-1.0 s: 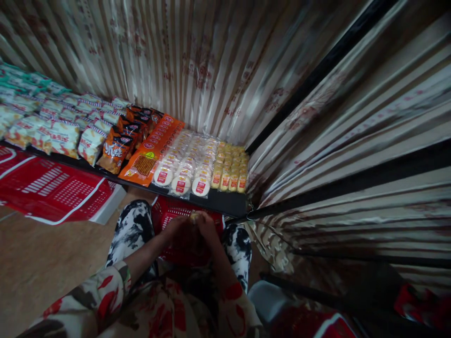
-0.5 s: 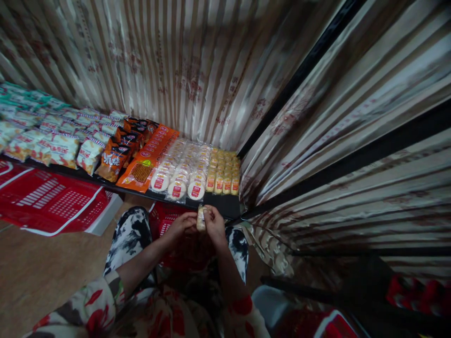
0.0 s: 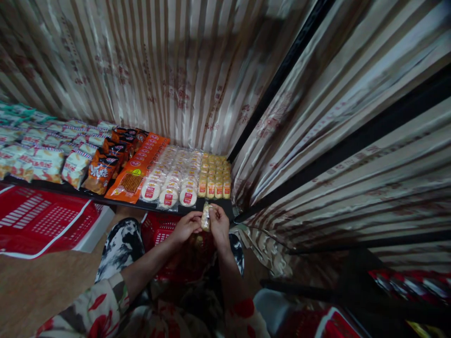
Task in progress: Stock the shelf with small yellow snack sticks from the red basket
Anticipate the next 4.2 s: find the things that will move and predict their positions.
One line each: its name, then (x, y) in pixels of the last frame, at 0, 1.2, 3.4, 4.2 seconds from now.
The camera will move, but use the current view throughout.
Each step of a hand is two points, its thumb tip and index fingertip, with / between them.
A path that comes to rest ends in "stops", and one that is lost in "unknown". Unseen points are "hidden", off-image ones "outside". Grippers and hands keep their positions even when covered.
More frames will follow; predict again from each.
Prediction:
small yellow snack stick packet: (206, 217) (209, 212) (208, 213) (211, 203)
right hand: (210, 208)/(210, 206) (214, 204)/(215, 202) (209, 211)/(210, 207) (212, 204)/(215, 198)

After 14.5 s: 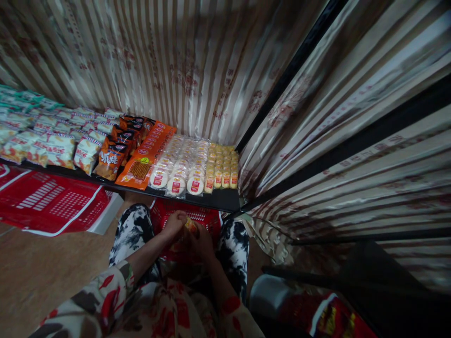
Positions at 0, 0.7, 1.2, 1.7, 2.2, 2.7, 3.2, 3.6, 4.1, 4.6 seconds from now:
small yellow snack stick packet: (190, 225) (195, 222) (202, 218) (209, 212) (216, 205) (222, 197) (222, 192) (223, 188) (221, 185) (221, 184)
left hand: (185, 220)/(187, 216) (193, 220)/(194, 218) (197, 225)/(199, 219) (203, 216)/(205, 212) (210, 208)/(212, 203) (214, 206)/(217, 201) (215, 202)/(218, 196) (216, 201)/(219, 193) (214, 200)/(218, 192) (212, 199)/(216, 191)

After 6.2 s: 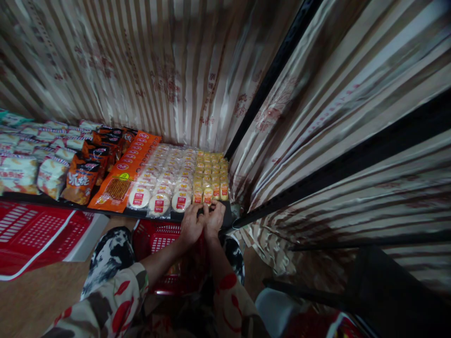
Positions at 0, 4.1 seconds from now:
right hand: (208, 205)/(209, 201) (181, 254)/(177, 243)

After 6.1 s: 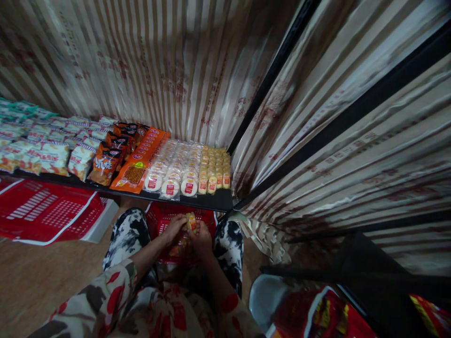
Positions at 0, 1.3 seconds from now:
small yellow snack stick packet: (191, 223) (210, 209)
left hand: (190, 220)/(188, 222) (205, 213)/(206, 207)
right hand: (190, 229)/(193, 223) (208, 217)/(212, 210)

